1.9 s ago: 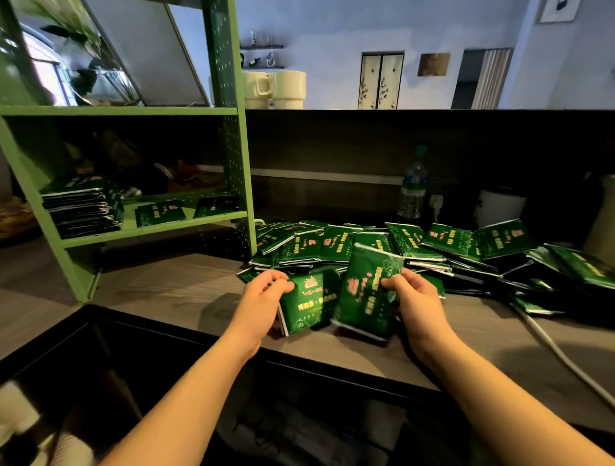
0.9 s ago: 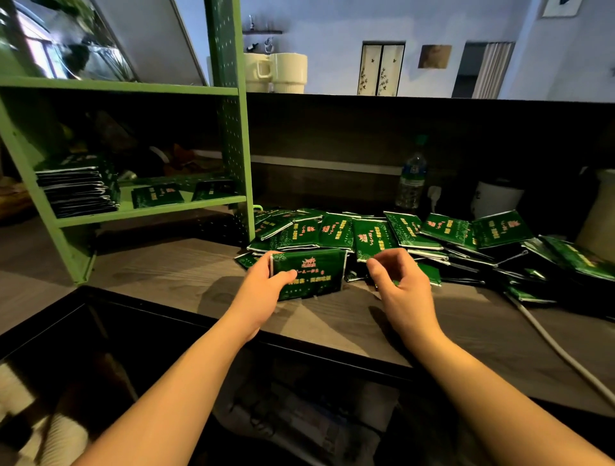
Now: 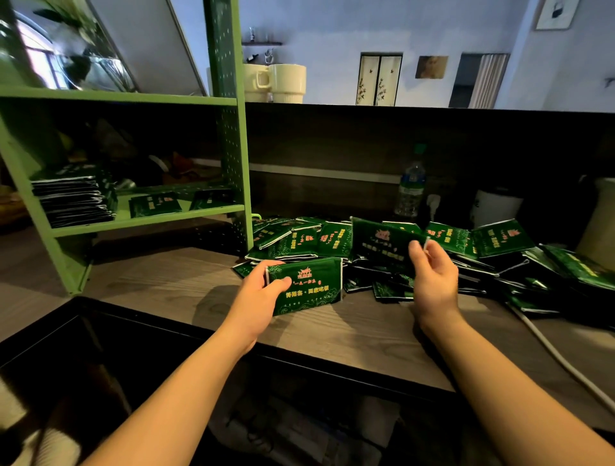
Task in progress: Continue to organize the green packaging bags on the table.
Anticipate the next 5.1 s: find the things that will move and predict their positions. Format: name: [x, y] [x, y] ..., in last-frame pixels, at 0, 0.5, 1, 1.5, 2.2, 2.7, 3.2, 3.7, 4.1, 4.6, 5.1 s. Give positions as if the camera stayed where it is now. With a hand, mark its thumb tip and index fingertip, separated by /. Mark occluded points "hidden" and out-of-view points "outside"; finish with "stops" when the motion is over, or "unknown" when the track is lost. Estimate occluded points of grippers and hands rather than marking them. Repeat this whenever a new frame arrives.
stack of green packaging bags: [306, 284] [326, 290] [352, 288] [372, 271] [350, 289] [339, 292] [297, 279] [255, 279] [254, 280] [256, 282] [254, 289]
green packaging bag: [299, 243] [299, 243] [299, 243] [306, 245] [307, 263] hidden hidden hidden hidden hidden hidden
green packaging bag: [334, 239] [334, 239] [334, 239] [334, 239] [334, 239] [334, 239] [334, 239] [330, 237] [330, 242] [341, 232] [284, 278]
left hand: [293, 275]/[296, 264] [317, 294]/[306, 272] [284, 262]/[288, 260] [317, 263]/[312, 248] [271, 256]/[280, 252] [325, 294]/[317, 268] [283, 278]/[279, 259] [246, 284]/[240, 261] [247, 285]/[240, 262] [250, 286]/[243, 265] [261, 279]/[249, 260]
right hand: [414, 244]/[408, 250] [350, 286]/[354, 268] [362, 287]/[363, 274] [382, 268]/[385, 260] [359, 288]/[359, 273] [354, 294]/[351, 265] [360, 276]/[360, 273] [306, 251]/[322, 240] [314, 261]/[325, 243] [361, 224]/[353, 224] [301, 265]/[298, 255]

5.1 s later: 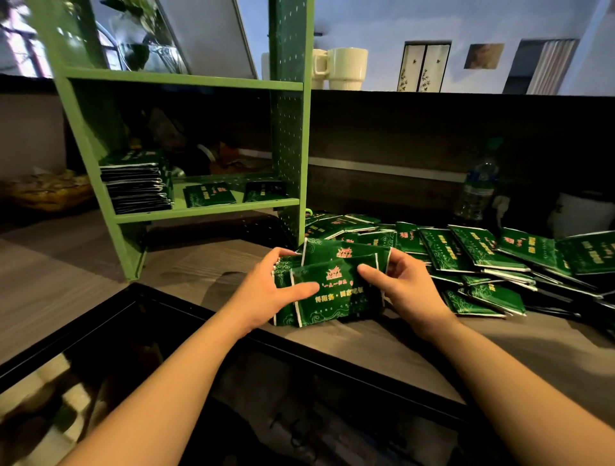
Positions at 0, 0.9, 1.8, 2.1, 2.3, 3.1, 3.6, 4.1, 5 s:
stack of green packaging bags: [312, 291] [306, 289] [330, 292] [365, 298] [385, 302] [427, 302] [418, 315] [414, 312] [433, 319]
green packaging bag: [341, 281] [366, 278] hidden hidden hidden hidden hidden hidden hidden
green packaging bag: hidden hidden [343, 247] [343, 247] [343, 247] [342, 247] [352, 268] hidden hidden
left hand: [324, 282]/[306, 259] [307, 285]/[301, 258] [313, 303]/[311, 263] [347, 314]/[341, 267] [363, 313]/[360, 274] [349, 259]/[347, 251] [326, 253]/[329, 259] [400, 327]/[392, 290] [381, 259]/[350, 269]
right hand: [363, 269]/[359, 257] [386, 261]/[386, 259] [342, 305]/[349, 267] [378, 314]/[384, 272] [394, 316]/[401, 283] [437, 306]/[438, 281] [430, 326]/[427, 290] [429, 327]/[429, 273] [450, 331]/[447, 292]

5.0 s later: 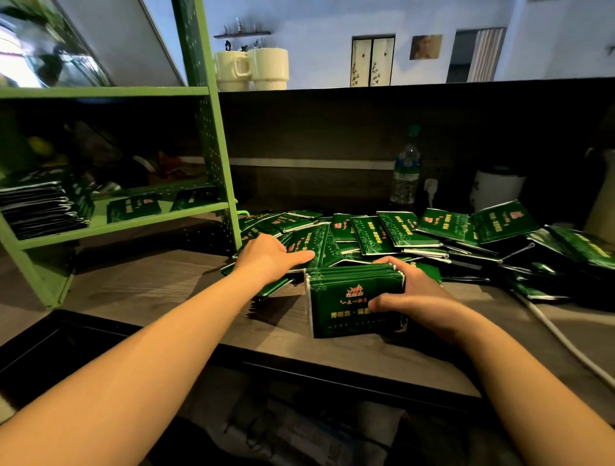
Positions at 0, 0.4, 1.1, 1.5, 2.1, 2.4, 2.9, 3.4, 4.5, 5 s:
stack of green packaging bags: [355, 302] [354, 301] [339, 303] [340, 302] [400, 305] [409, 306] [407, 307] [408, 309] [397, 305] [390, 303]
green packaging bag: [305, 245] [308, 243] [315, 268] hidden hidden hidden hidden hidden hidden hidden
left hand: [313, 251]/[285, 265] [310, 257]/[288, 253] [321, 298]/[309, 269] [328, 324]/[316, 274] [366, 312]/[358, 279] [300, 273]/[299, 278] [337, 260]/[302, 276] [336, 270]/[293, 256] [385, 322]/[369, 278] [376, 328]/[366, 268]
right hand: [369, 311]/[365, 275] [369, 310]/[364, 274] [355, 312]/[355, 262] [348, 318]/[351, 273] [408, 322]/[411, 282] [417, 316]/[420, 281] [417, 317]/[422, 278] [417, 318]/[429, 277] [404, 324]/[412, 261] [404, 316]/[410, 275]

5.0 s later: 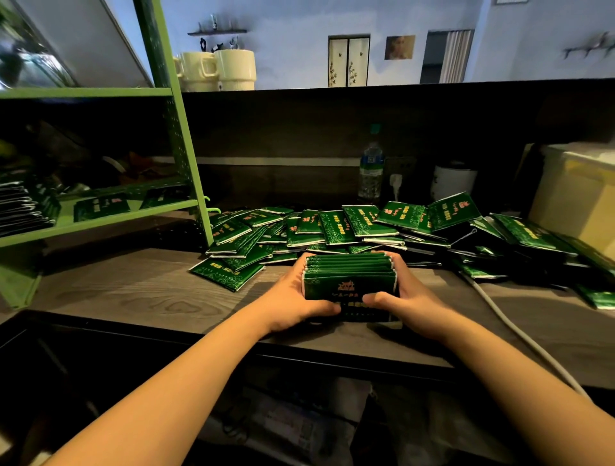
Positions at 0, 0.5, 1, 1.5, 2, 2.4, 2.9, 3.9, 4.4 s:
green packaging bag: [227, 272] [227, 272] [233, 273] [230, 274] [223, 302] [287, 296] [343, 304] hidden hidden
left hand: [336, 311]/[327, 256] [333, 295]/[326, 259] [238, 268]/[209, 259] [229, 281]/[195, 270] [206, 289]/[213, 282] [271, 318]/[268, 291] [324, 312]/[307, 284] [335, 309]/[327, 264] [305, 268]/[312, 248]
right hand: [361, 298]/[368, 261] [365, 301]/[374, 263] [364, 302]/[375, 259] [360, 306]/[372, 262] [362, 304]/[372, 263] [366, 290]/[377, 263] [384, 274]/[373, 251] [364, 308]/[371, 260] [371, 300]/[382, 256]

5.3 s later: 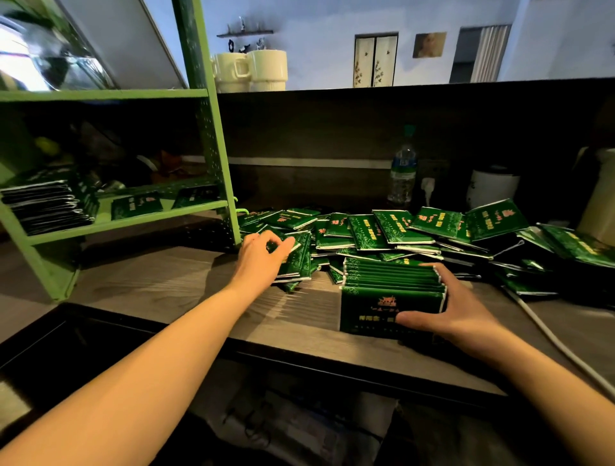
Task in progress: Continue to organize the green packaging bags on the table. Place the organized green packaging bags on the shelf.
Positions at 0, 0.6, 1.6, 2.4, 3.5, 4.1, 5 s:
stack of green packaging bags: [392, 299] [391, 300] [395, 298] [392, 300] [399, 288] [259, 212] [108, 167]
green packaging bag: [288, 254] [292, 242] [331, 305] hidden hidden hidden hidden
left hand: [294, 244]/[285, 252] [288, 242]/[284, 230] [314, 286]/[328, 277] [368, 323]/[354, 268] [403, 256]/[378, 252] [249, 180]/[254, 193] [1, 172]/outside
right hand: [399, 319]/[415, 281] [401, 321]/[418, 282] [394, 311]/[406, 269] [397, 321]/[406, 270] [395, 312]/[398, 265] [252, 232]/[267, 209] [90, 162]/[131, 177]

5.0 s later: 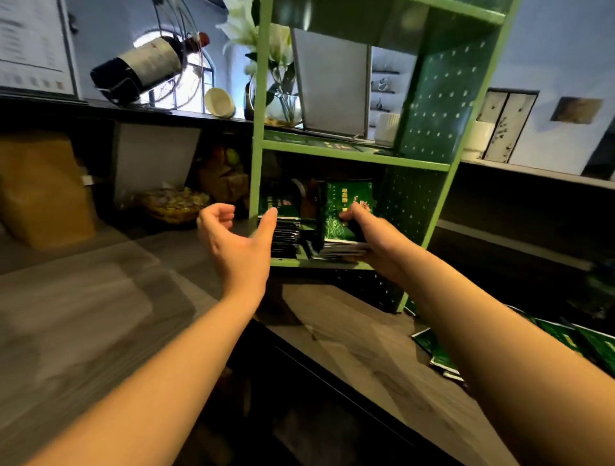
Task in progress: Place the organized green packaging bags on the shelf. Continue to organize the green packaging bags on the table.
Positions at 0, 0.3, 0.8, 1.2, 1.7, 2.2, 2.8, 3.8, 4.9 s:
stack of green packaging bags: [344, 219] [329, 223] [330, 228] [321, 228] stops
green packaging bag: hidden hidden hidden hidden hidden hidden [451, 342] [433, 314] [422, 311]
small bunch of green packaging bags: hidden hidden hidden hidden hidden hidden hidden [505, 330] [515, 341]
left hand: [273, 208]/[238, 208] [277, 200]/[246, 198] [279, 203]/[248, 200] [279, 203]/[250, 200] [283, 231]/[252, 219] [411, 311]/[407, 299] [466, 349]/[436, 329] [446, 315]/[441, 307] [442, 334]/[439, 311]
right hand: [336, 214]/[337, 223] [330, 200]/[328, 217] [341, 200]/[338, 221] [326, 198]/[324, 217] [353, 206]/[357, 197] [440, 298]/[435, 280] [477, 345]/[489, 335] [514, 341]/[519, 332] [514, 347]/[516, 335]

